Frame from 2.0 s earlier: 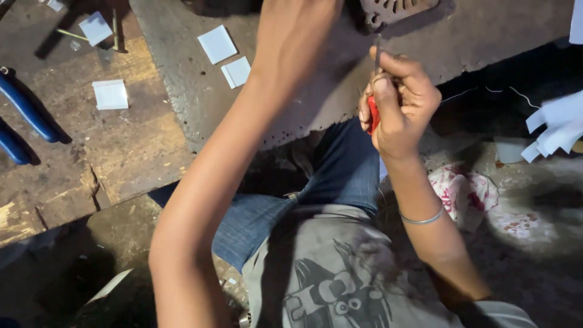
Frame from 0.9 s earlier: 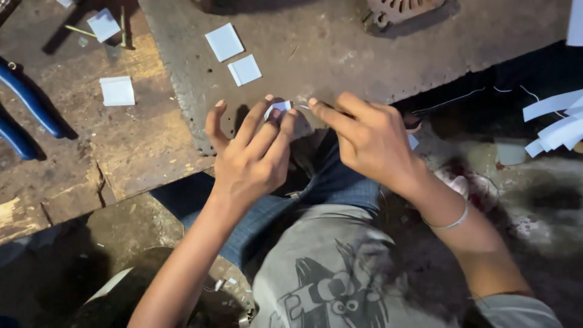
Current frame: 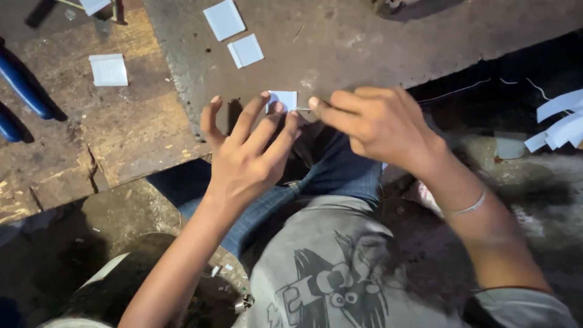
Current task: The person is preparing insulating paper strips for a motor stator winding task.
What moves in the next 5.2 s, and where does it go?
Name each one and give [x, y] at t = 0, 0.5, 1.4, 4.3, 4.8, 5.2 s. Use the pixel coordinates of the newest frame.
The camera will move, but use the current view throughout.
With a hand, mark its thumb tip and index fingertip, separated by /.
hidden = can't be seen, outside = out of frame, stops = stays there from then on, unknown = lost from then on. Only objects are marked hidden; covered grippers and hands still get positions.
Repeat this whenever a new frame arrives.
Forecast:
red-handled screwdriver: [305, 109] [311, 81] [308, 87] [348, 86] [348, 86] [383, 87]
white insulating paper square: [281, 101] [304, 113] [294, 116] [232, 61] stops
left hand: [297, 130]/[293, 113] [292, 118]/[303, 100] [294, 129]/[302, 112] [291, 103]/[296, 89] [292, 105]/[297, 90] [315, 79]/[302, 40]
right hand: [344, 117]/[310, 98] [344, 100]/[317, 81] [347, 108]/[315, 86] unknown

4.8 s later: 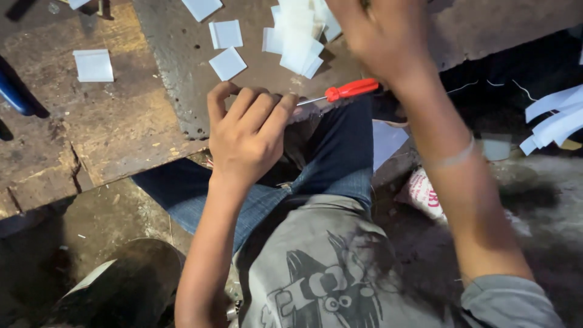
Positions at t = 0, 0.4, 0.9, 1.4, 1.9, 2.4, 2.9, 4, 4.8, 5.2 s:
red-handled screwdriver: [341, 93] [374, 93] [379, 89] [310, 101] [306, 101] [303, 103] [296, 99] [299, 90] [299, 116] [326, 76]
white insulating paper square: hidden hidden [298, 69] [286, 106] [280, 105] [277, 103] [274, 101] [284, 102] [275, 97] [260, 85]
left hand: [287, 110]/[291, 95] [309, 85]/[297, 48] [275, 79]/[287, 66] [280, 139]/[291, 117] [285, 135]/[295, 117] [285, 128]/[286, 121] [285, 127]/[287, 116] [299, 117]/[285, 104] [287, 128]/[286, 100] [292, 67]/[292, 30]

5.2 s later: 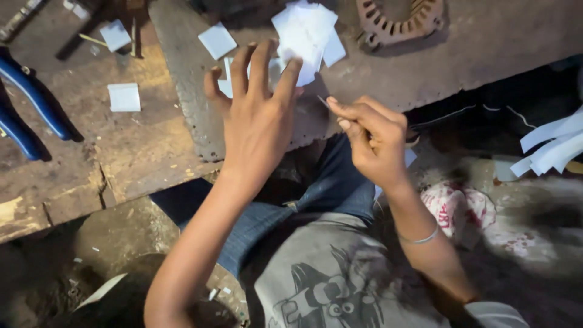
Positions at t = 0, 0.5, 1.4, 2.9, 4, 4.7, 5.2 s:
red-handled screwdriver: [325, 103] [324, 104] [305, 115] [328, 133] [321, 105] [310, 109] [306, 120]
white insulating paper square: [253, 108] [221, 89] stops
white insulating paper square: hidden [305, 104] [288, 113] [290, 117] [238, 98] stops
white insulating paper square: hidden hidden hidden hidden [283, 87] [299, 122] [284, 118]
left hand: [294, 95]/[294, 63] [278, 138]/[292, 116] [289, 140]/[296, 120] [280, 143]/[291, 119] [294, 125]/[286, 98] [290, 127]/[292, 113] [288, 149]/[295, 126]
right hand: [343, 116]/[332, 102] [345, 118]/[333, 100] [343, 133]/[311, 111] [353, 145]/[334, 128] [349, 120]/[326, 100] [343, 126]/[318, 108] [340, 143]/[309, 119]

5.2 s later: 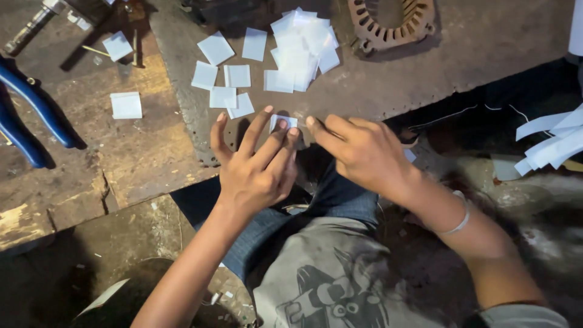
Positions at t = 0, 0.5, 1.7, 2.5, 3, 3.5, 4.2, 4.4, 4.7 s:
red-handled screwdriver: [304, 124] [305, 155] [301, 139] [298, 133] [300, 126] [307, 163] [299, 129] [296, 137] [301, 137]
white insulating paper square: [283, 123] [287, 135] [269, 128] [244, 112] stops
white insulating paper square: [278, 81] [278, 81] [278, 81] [283, 126] [277, 124] [277, 116] [279, 132] [278, 130] [269, 125]
left hand: [287, 153]/[293, 130] [293, 145]/[291, 136] [281, 151]/[285, 126] [285, 157]/[288, 136] [285, 154]/[289, 131] [279, 140]/[284, 131] [281, 163]/[289, 136] [281, 159]/[285, 130] [275, 142]/[277, 119]
right hand: [338, 146]/[307, 123] [338, 162]/[318, 152] [342, 145]/[311, 137] [335, 141]/[305, 125] [336, 140]/[308, 120] [334, 164]/[315, 157] [333, 143]/[303, 127] [322, 137]/[306, 125] [338, 143]/[308, 138]

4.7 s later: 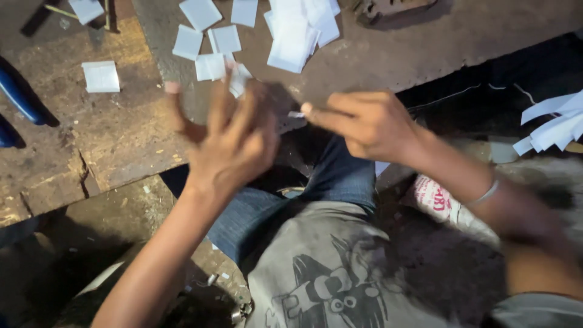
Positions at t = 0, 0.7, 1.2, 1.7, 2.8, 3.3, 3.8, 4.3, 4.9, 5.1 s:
red-handled screwdriver: [297, 115] [307, 84] [306, 92] [300, 116] [294, 104] [312, 92] [303, 96] [301, 95] [314, 120] [302, 95]
white insulating paper square: [262, 99] [233, 81] stops
white insulating paper square: hidden [294, 122] [284, 102] [270, 94] [274, 96] [256, 93] [235, 91] stops
white insulating paper square: hidden hidden [265, 70] [265, 70] [265, 70] [278, 77] [280, 102] [278, 96] [273, 91] [275, 106]
left hand: [270, 119]/[271, 94] [287, 126]/[288, 113] [292, 134]/[297, 107] [289, 131]/[287, 97] [275, 133]/[281, 110] [292, 121]/[270, 88] [288, 125]/[285, 105] [287, 121]/[289, 100] [272, 121]/[272, 98] [268, 136]/[281, 118]
right hand: [338, 121]/[305, 115] [341, 99]/[314, 81] [345, 108]/[316, 85] [342, 119]/[307, 111] [333, 115]/[303, 96] [337, 102]/[317, 88] [341, 109]/[311, 90] [339, 114]/[308, 89] [347, 136]/[320, 121] [336, 111]/[312, 90]

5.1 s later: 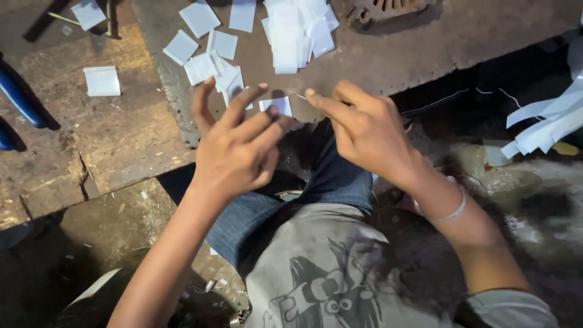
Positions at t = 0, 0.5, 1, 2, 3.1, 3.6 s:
red-handled screwdriver: [302, 97] [293, 106] [295, 116] [291, 99] [290, 119] [292, 90]
white insulating paper square: [275, 107] [270, 100] [240, 96] [216, 101] stops
white insulating paper square: hidden hidden [257, 56] [272, 108] [268, 111] [284, 126]
left hand: [268, 137]/[281, 119] [275, 131]/[285, 107] [268, 126]/[269, 105] [274, 131]/[284, 114] [282, 134]/[278, 125] [277, 129]/[286, 111]
right hand: [334, 112]/[310, 92] [336, 112]/[301, 93] [336, 123]/[305, 114] [332, 109]/[302, 93] [332, 127]/[295, 111] [332, 107]/[302, 90]

